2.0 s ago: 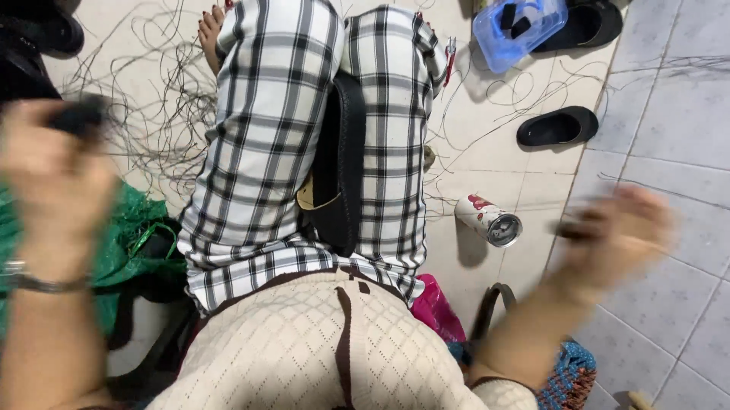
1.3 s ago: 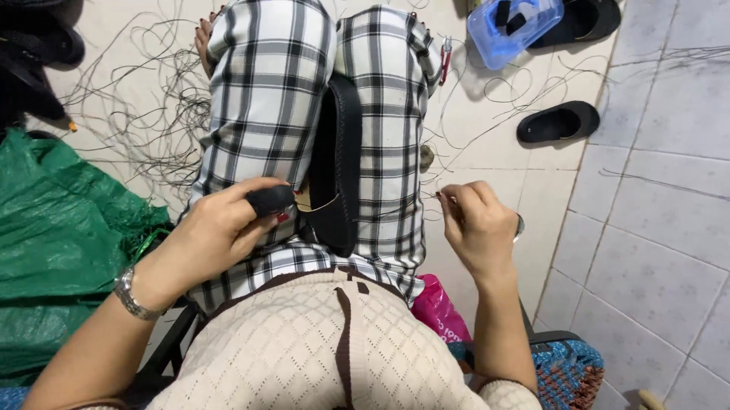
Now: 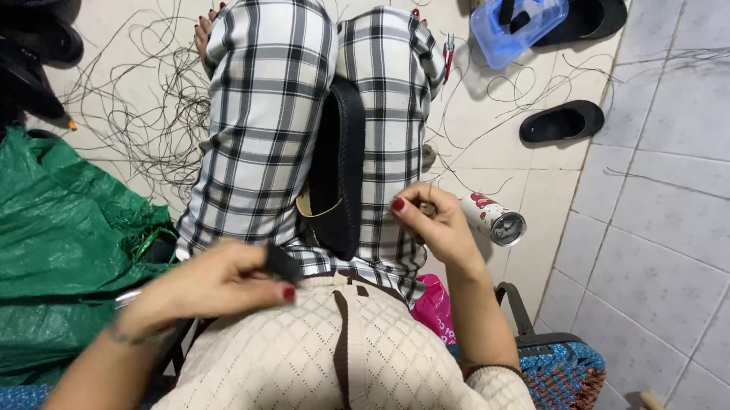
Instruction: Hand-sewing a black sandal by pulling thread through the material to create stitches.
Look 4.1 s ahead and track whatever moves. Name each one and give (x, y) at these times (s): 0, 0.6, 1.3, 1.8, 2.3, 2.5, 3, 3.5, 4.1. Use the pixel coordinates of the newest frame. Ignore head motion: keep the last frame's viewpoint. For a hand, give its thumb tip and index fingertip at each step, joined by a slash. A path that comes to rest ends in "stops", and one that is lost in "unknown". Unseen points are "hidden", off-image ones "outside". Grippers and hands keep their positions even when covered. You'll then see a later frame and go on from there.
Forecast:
wooden-handled sewing awl: (424, 210) (445, 181) (391, 230) (390, 238) (376, 233) (380, 232) (365, 230) (364, 236) (437, 250)
black sewing thread: (379, 218) (384, 204) hidden hidden hidden hidden hidden hidden (384, 215)
left hand: (284, 285)/(268, 276) (232, 247)/(214, 259) (324, 225)/(290, 235) (335, 228)/(306, 233) (329, 226)/(302, 231) (324, 223)/(300, 230) (276, 256)/(286, 243) (304, 205)/(290, 209) (268, 180)/(277, 165)
right hand: (396, 203)/(395, 210) (417, 179)/(420, 166) (384, 242)/(360, 223) (392, 247)/(362, 221) (371, 242)/(356, 229) (376, 246)/(359, 225) (358, 232)/(349, 213) (357, 251)/(358, 232) (419, 257)/(409, 234)

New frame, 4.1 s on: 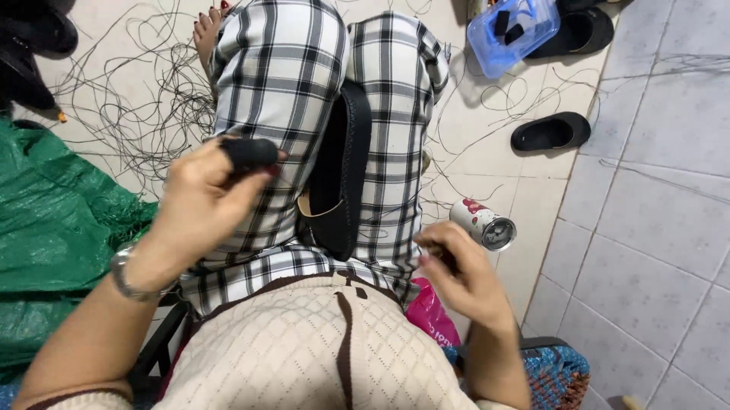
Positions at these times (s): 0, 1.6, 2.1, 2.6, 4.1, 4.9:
black sandal with tan lining: (339, 171) (339, 171) (339, 171) (339, 171) (383, 187) (328, 173)
wooden-handled sewing awl: (438, 252) hidden (385, 241) (393, 229) (384, 239) (388, 239)
black sewing thread: (386, 216) (395, 208) (353, 226) hidden hidden hidden
left hand: (270, 179)/(279, 164) (264, 216)/(276, 208) (290, 166)/(312, 175) (310, 202)/(282, 201) (350, 256)/(341, 255) (303, 219)/(317, 204)
right hand: (420, 259)/(410, 236) (546, 222)/(541, 197) (359, 233)/(361, 236) (387, 239)/(363, 217) (408, 201)/(467, 142) (337, 171)/(341, 108)

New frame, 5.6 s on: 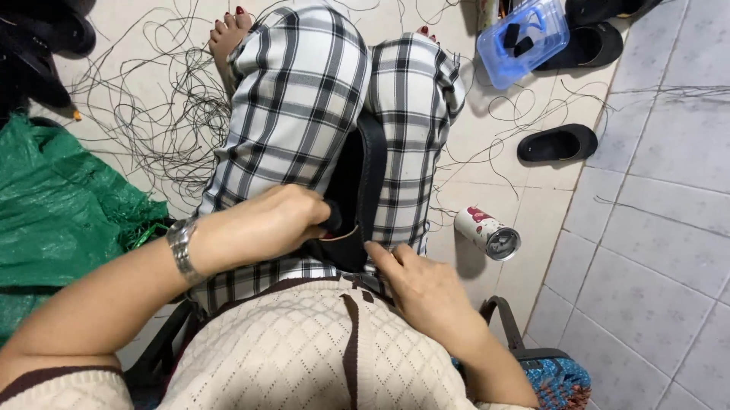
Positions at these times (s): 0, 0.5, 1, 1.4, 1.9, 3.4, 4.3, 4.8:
black sandal with tan lining: (357, 189) (355, 182) (354, 175) (356, 178) (353, 183) (353, 183) (355, 181) (350, 176)
wooden-handled sewing awl: (395, 259) (405, 247) (388, 244) (389, 241) (394, 243) (411, 249) (395, 246) (374, 238)
left hand: (321, 232)/(317, 238) (316, 203)/(281, 219) (344, 227)/(313, 232) (343, 229)/(314, 232) (267, 221)/(257, 225) (262, 171)/(248, 169) (340, 237)/(314, 240) (323, 230)/(300, 233)
right hand: (391, 274)/(370, 244) (402, 261)/(377, 229) (392, 253)/(364, 228) (383, 252)/(362, 235) (400, 238)/(395, 205) (405, 260)/(384, 228) (391, 254)/(370, 233) (367, 247)/(363, 229)

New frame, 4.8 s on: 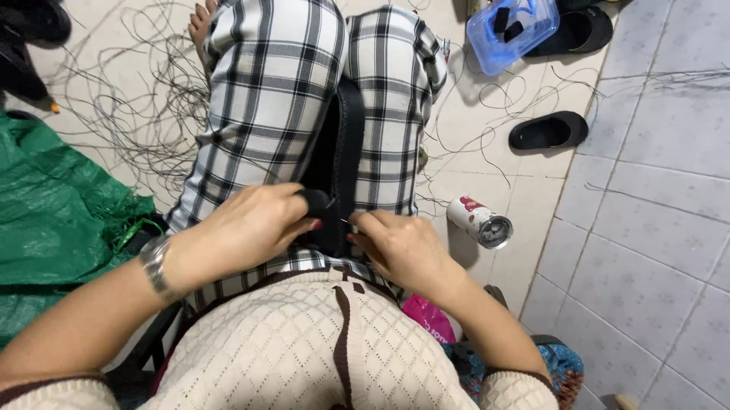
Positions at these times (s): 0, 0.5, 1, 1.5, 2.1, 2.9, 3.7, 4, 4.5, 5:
black sandal with tan lining: (338, 166) (341, 169) (342, 167) (351, 186) (339, 170) stops
wooden-handled sewing awl: (363, 229) (363, 231) (363, 234) (394, 250) (414, 252) hidden (410, 219) (412, 207) (400, 226) (389, 225)
black sewing thread: hidden hidden hidden hidden (368, 233) (435, 237) (367, 219) (368, 210) hidden hidden
left hand: (311, 222)/(288, 225) (308, 240)/(325, 229) (312, 203)/(297, 208) (313, 229)/(312, 233) (299, 204)/(296, 207) (165, 175)/(165, 169) (310, 231)/(284, 228) (265, 255)/(238, 274) (315, 229)/(285, 230) (322, 222)/(308, 215)
right hand: (356, 238)/(352, 220) (336, 234)/(329, 216) (365, 247)/(358, 226) (405, 273)/(379, 240) (387, 264)/(386, 264) unknown

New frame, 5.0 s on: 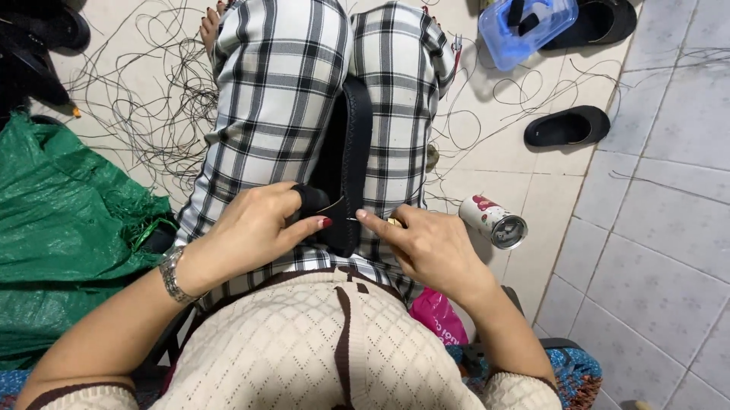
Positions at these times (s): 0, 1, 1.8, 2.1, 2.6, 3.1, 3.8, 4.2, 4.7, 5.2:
wooden-handled sewing awl: (394, 223) (350, 231) (422, 267) (378, 240) (390, 206) (401, 217) (417, 235) (626, 233) (399, 244) (389, 234)
black sewing thread: hidden hidden (377, 247) (352, 231) (370, 202) (387, 203) (387, 210) (436, 219) (366, 221) (357, 220)
left hand: (324, 222)/(310, 215) (276, 243)/(269, 234) (295, 212)/(306, 206) (282, 201)/(299, 187) (292, 208)/(289, 206) (290, 208)/(288, 206) (291, 209)/(294, 209) (62, 122)/(56, 101) (274, 240)/(250, 251) (273, 166)/(286, 174)
right hand: (386, 232)/(360, 216) (360, 252)/(347, 227) (422, 269)/(413, 250) (370, 233)/(373, 209) (401, 204)/(393, 190) (434, 184)/(420, 188) (417, 218)/(407, 218) (637, 212)/(661, 208) (387, 244)/(378, 214) (371, 227)/(363, 216)

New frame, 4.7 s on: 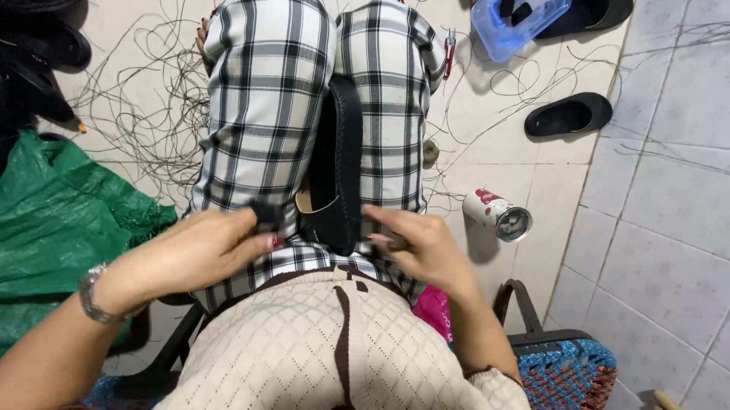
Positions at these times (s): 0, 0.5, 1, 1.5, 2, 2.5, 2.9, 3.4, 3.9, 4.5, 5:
black sandal with tan lining: (334, 166) (334, 166) (330, 166) (333, 164) (342, 167) (387, 185) (319, 173) (332, 163) (340, 177) (325, 162) (325, 162)
wooden-handled sewing awl: (394, 240) (383, 230) (386, 220) (375, 224) (386, 226) (373, 224) (364, 223) (354, 221) (376, 230) (403, 242) hidden
black sewing thread: (360, 219) (351, 217) hidden hidden hidden hidden hidden hidden hidden (354, 227) (404, 192)
left hand: (268, 241)/(245, 253) (264, 166)/(277, 174) (318, 227)/(289, 225) (319, 220)/(294, 229) (339, 243)/(320, 244) (305, 256)/(289, 255) (291, 233)/(312, 215) (286, 191)/(276, 195) (296, 217)/(291, 220) (277, 199)/(279, 195) (206, 184)/(197, 187)
right hand: (382, 240)/(371, 211) (365, 224)/(357, 214) (378, 227)/(354, 211) (376, 230)/(349, 211) (365, 208)/(397, 150) (405, 197)/(475, 139) (326, 146)/(340, 82) (361, 237)/(349, 213) (421, 275)/(382, 224) (373, 251)/(373, 251) (467, 201)/(470, 188)

